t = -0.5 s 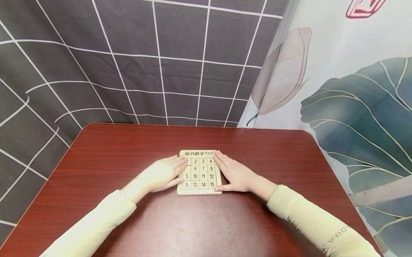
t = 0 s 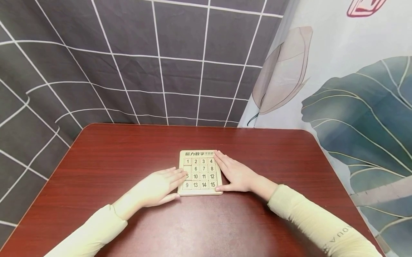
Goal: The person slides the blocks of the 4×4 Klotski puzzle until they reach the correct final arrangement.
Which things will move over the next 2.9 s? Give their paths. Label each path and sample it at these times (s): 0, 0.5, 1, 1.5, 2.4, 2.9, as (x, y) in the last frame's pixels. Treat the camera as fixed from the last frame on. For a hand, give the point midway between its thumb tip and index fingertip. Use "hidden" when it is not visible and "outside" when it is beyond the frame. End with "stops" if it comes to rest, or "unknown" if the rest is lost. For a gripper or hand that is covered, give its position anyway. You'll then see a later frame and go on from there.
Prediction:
number 9 puzzle tile: (187, 185) (187, 185) (187, 184) (187, 177) stops
left hand: (185, 187) (185, 180) (184, 193) (187, 191) (187, 196) (200, 197)

